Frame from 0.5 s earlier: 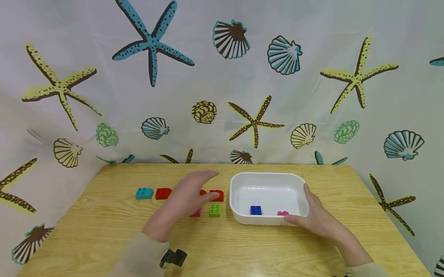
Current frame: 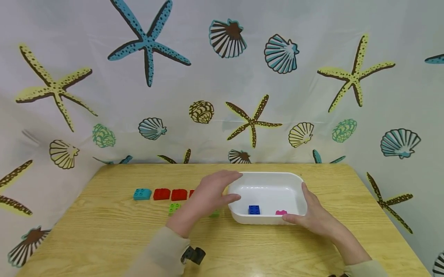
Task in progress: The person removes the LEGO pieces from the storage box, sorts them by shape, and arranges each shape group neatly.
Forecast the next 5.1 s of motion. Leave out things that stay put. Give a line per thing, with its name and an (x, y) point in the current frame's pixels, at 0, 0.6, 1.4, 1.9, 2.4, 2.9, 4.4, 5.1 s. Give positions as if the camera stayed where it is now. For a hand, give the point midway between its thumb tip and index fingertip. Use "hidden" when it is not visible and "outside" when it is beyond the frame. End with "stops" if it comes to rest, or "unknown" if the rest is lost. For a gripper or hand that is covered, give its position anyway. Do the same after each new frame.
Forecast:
dark blue square LEGO brick: (254, 209) (254, 209) (254, 209) (254, 209) (255, 210) (255, 209) (255, 191) (246, 185)
left hand: (228, 182) (242, 188) (243, 198) (241, 200) (240, 201) (240, 202) (241, 185) (232, 180)

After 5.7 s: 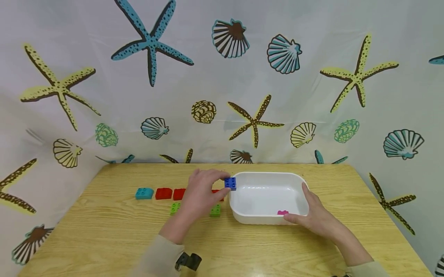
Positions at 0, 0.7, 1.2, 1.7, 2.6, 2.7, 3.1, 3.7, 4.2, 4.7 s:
dark blue square LEGO brick: (230, 184) (197, 187) (178, 194) (167, 196) (156, 203) (156, 204) (157, 207) stops
left hand: (218, 179) (188, 181) (172, 187) (162, 189) (152, 196) (152, 197) (152, 200) (152, 200) (152, 200) (153, 196)

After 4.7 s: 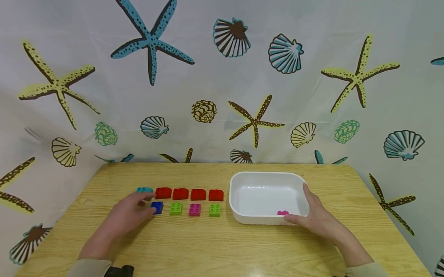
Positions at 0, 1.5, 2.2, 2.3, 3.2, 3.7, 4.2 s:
left hand: (153, 196) (222, 175) (253, 181) (255, 183) (267, 199) (269, 203) (268, 206)

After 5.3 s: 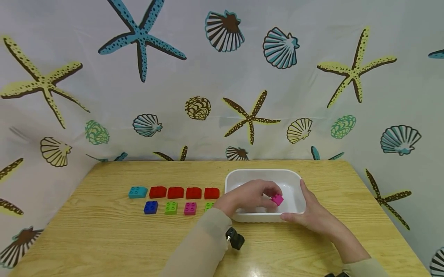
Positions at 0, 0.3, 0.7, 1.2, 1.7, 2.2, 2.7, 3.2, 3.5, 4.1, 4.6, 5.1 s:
pink square LEGO brick: (277, 199) (274, 196) (267, 192) (254, 190) (239, 190) (214, 193) (185, 196) (156, 200) (143, 203) (127, 209) stops
left hand: (262, 196) (260, 191) (253, 188) (242, 186) (228, 187) (205, 188) (179, 190) (154, 194) (143, 196) (128, 201) stops

